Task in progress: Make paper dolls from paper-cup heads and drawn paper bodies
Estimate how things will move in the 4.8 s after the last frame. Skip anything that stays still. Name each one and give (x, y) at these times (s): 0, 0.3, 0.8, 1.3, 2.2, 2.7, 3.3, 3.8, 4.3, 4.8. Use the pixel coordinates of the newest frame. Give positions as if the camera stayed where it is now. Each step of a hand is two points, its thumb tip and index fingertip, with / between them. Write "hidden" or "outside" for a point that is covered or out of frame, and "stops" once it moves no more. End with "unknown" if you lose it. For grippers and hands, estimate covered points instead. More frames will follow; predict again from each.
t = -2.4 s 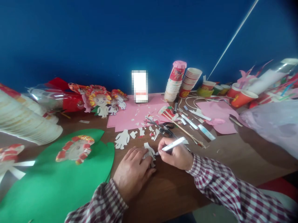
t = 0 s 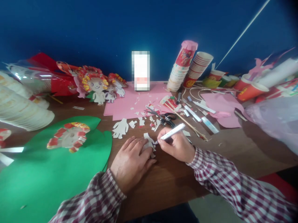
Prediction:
right hand: (159, 141)/(159, 142) (160, 141)/(159, 143) (160, 142)/(160, 144) (161, 141)/(161, 143) (160, 141)/(161, 144) (163, 135)/(163, 137) (159, 139)/(158, 138) (160, 139)/(161, 139) stops

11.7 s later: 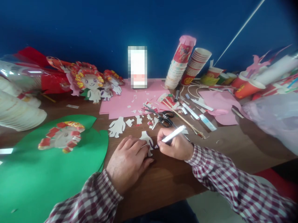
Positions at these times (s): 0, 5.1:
white marker with purple tip: (170, 136) (179, 125)
left hand: (151, 157)/(150, 149) outside
right hand: (159, 144)/(162, 146) (165, 128)/(162, 128)

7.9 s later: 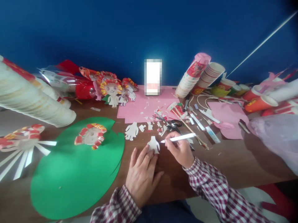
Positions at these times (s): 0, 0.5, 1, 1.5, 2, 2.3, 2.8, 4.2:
white marker with purple tip: (178, 138) (183, 144) (173, 179) (173, 185) (166, 179) (163, 169) (188, 192) (160, 159)
white paper doll body cutout: (153, 146) (145, 143) stops
left hand: (161, 169)/(158, 155) (155, 164)/(152, 150) (149, 161)/(150, 149) (149, 161)/(150, 150) (150, 162)/(150, 151) (150, 163)/(152, 152) (149, 162)/(152, 150) (147, 162)/(149, 152)
right hand: (166, 140)/(167, 142) (171, 138)/(167, 134) (167, 164)/(159, 159) (170, 170)/(161, 164) (166, 167)/(160, 160) (164, 163)/(157, 156) (176, 178)/(172, 177) (156, 151)/(153, 149)

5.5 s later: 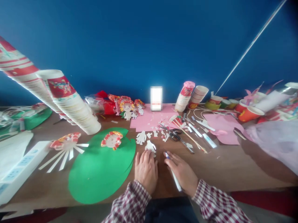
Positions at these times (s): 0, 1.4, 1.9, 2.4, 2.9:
white marker with purple tip: (173, 173) (176, 176) (223, 147) (229, 140) (233, 144)
right hand: (170, 164)/(164, 163) (174, 166)/(168, 162) (216, 143)/(215, 140) (223, 137)/(226, 133) (229, 138)/(226, 138)

